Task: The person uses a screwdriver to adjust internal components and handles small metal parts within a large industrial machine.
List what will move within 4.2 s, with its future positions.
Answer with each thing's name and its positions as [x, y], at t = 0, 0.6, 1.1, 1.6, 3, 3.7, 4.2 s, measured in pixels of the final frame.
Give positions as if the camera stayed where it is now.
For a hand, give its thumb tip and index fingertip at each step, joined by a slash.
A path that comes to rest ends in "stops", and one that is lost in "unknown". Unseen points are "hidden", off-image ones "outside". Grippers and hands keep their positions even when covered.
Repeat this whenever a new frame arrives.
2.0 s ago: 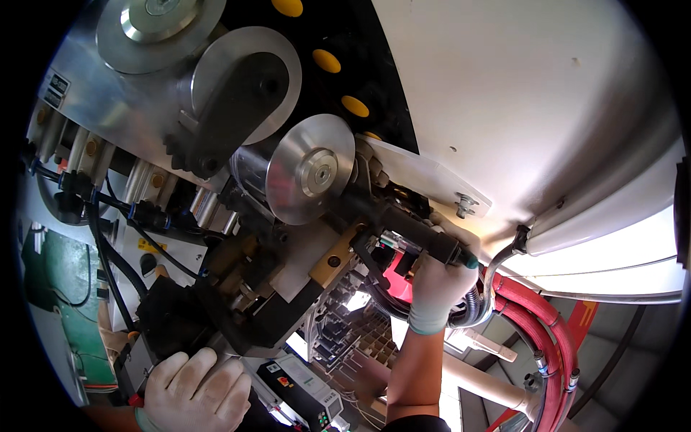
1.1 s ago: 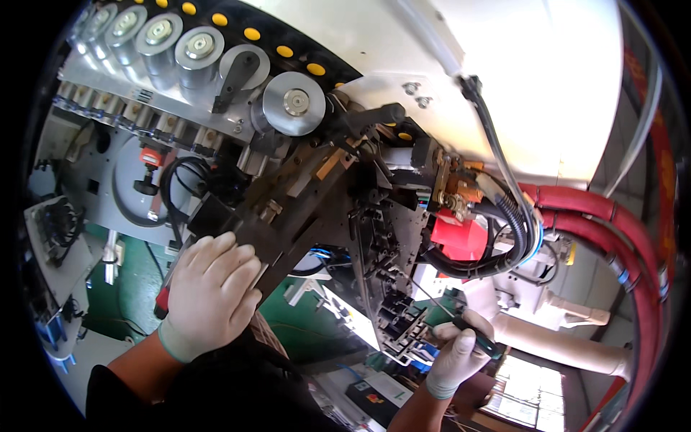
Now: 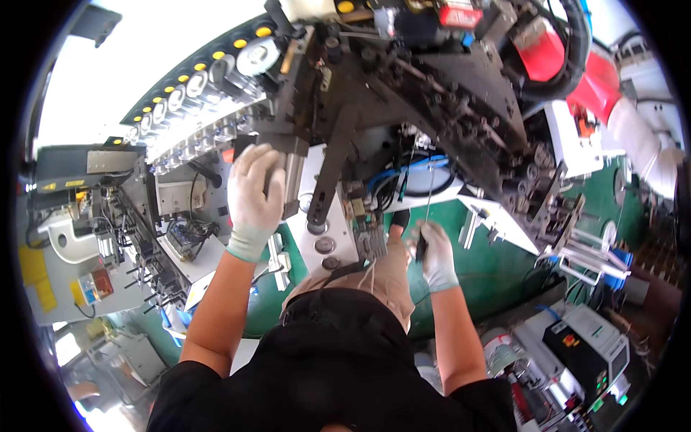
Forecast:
black and green handled screwdriver: [424, 228] [414, 167] [418, 161] [415, 161] [412, 161] [417, 194] [410, 226]
left hand: [276, 171]/[274, 155] [276, 170]/[275, 152] [283, 171]/[282, 152] [278, 175]/[277, 154] [277, 174]/[277, 155] [283, 170]/[280, 154] [306, 197]/[316, 184]
right hand: [428, 223]/[420, 222] [419, 167]/[424, 158] [419, 156]/[421, 153] [419, 163]/[410, 160] [415, 155]/[406, 156] [419, 192]/[409, 188] [404, 251]/[397, 234]

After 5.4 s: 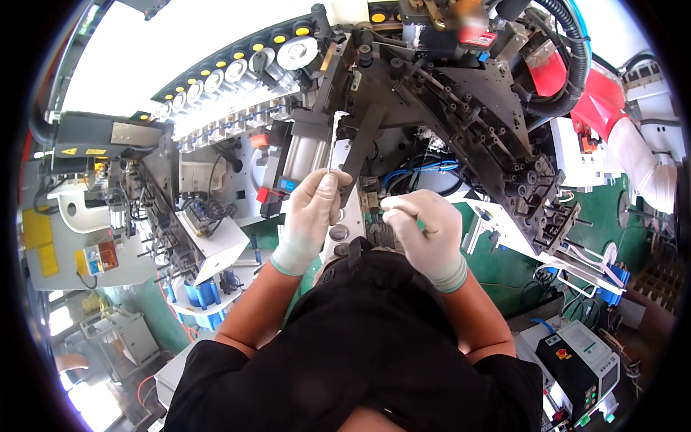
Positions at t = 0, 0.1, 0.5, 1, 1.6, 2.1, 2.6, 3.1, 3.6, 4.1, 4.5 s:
black and green handled screwdriver: [329, 171] [332, 171] [356, 193] [384, 203] [435, 235] [430, 238] [350, 183] [390, 221] [412, 242] [400, 230] [396, 217]
left hand: [332, 175]/[351, 184] [333, 177]/[351, 184] [370, 202]/[383, 203] [408, 219]/[409, 214] [424, 239]/[427, 246] [424, 247]/[428, 257] [358, 202]/[359, 210] [386, 221]/[385, 244] [406, 249]/[402, 254] [398, 235]/[392, 239] [395, 220]/[395, 247]
right hand: [397, 207]/[393, 205] [415, 203]/[407, 210] [436, 214]/[426, 202] [424, 238]/[420, 237] [464, 237]/[464, 218] [465, 221]/[452, 216] [506, 232]/[497, 234] [463, 253]/[469, 239] [459, 225]/[448, 219] [445, 198]/[442, 197] [455, 210]/[442, 213]

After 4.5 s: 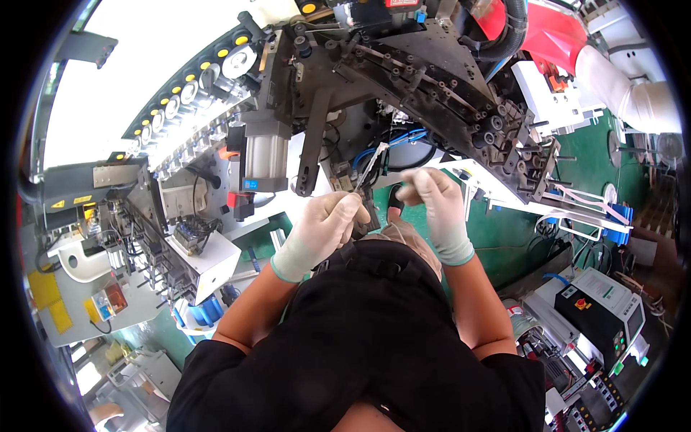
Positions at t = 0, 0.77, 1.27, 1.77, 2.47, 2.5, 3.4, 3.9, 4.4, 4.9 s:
black and green handled screwdriver: [355, 191] [379, 195] [321, 193] [326, 171] [385, 174] [379, 171] outside outside outside outside
left hand: [354, 194]/[363, 222] [375, 202]/[368, 213] [319, 198]/[328, 228] [329, 174]/[348, 190] [396, 194]/[409, 187] [391, 189]/[403, 184] [347, 171]/[348, 167] [295, 158]/[283, 165] [290, 165]/[288, 162] [292, 166]/[290, 164]
right hand: [417, 172]/[407, 179] [417, 169]/[420, 176] [481, 197]/[481, 205] [450, 205]/[452, 206] [406, 187]/[395, 191] [405, 188]/[394, 191] outside outside outside outside

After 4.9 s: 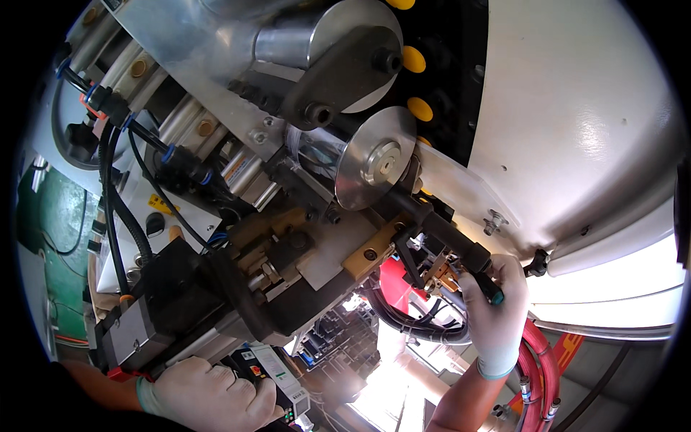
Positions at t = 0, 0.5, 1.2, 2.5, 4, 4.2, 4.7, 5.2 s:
black and green handled screwdriver: [473, 270] [466, 244] [464, 242] [461, 236] [470, 240] [466, 238] [458, 232] [460, 237]
left hand: [277, 408]/[255, 385] [270, 399]/[257, 390] [268, 404]/[266, 384] [260, 400]/[262, 382] stops
right hand: [470, 282]/[483, 267] [461, 252]/[470, 236] [456, 249]/[465, 235] [468, 240]/[466, 231] [476, 243]/[475, 237] [474, 242]/[473, 235] [465, 233]/[461, 225] [466, 239]/[478, 233]

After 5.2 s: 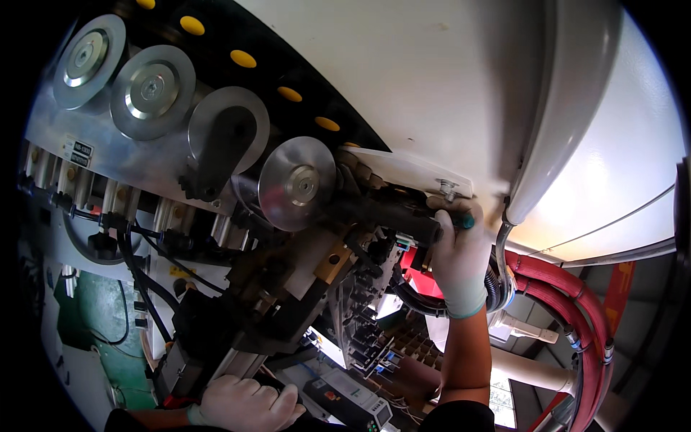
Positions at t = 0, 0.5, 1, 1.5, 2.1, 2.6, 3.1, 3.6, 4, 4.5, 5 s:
black and green handled screwdriver: [435, 214] [441, 215] [447, 217] [445, 214] [445, 219] [444, 215] [449, 214] [455, 220] [437, 216] [447, 221] [460, 232]
right hand: [442, 214]/[452, 204] [454, 213]/[459, 208] [460, 215]/[458, 210] [458, 213]/[457, 211] [454, 215]/[457, 209] [452, 210]/[463, 207] [460, 212]/[464, 206] [468, 225]/[472, 211] [446, 217]/[452, 206] [466, 225]/[467, 216] [475, 231]/[477, 220]

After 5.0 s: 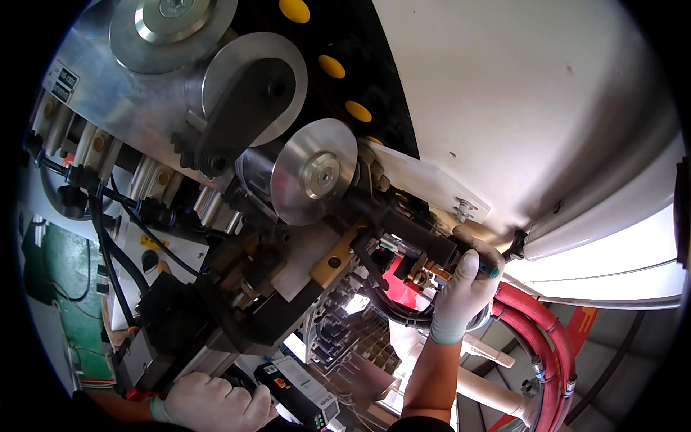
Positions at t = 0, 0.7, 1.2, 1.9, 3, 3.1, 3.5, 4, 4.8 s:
black and green handled screwdriver: [457, 251] [453, 235] [447, 236] [452, 236] [450, 235] [456, 236] [455, 234] [448, 228] [466, 243]
right hand: [473, 253]/[475, 241] [463, 235]/[465, 230] [455, 239]/[466, 228] [459, 240]/[461, 232] [461, 239]/[469, 228] [467, 240]/[473, 228] [466, 235]/[470, 224] [460, 236]/[456, 220] [476, 247]/[480, 237]

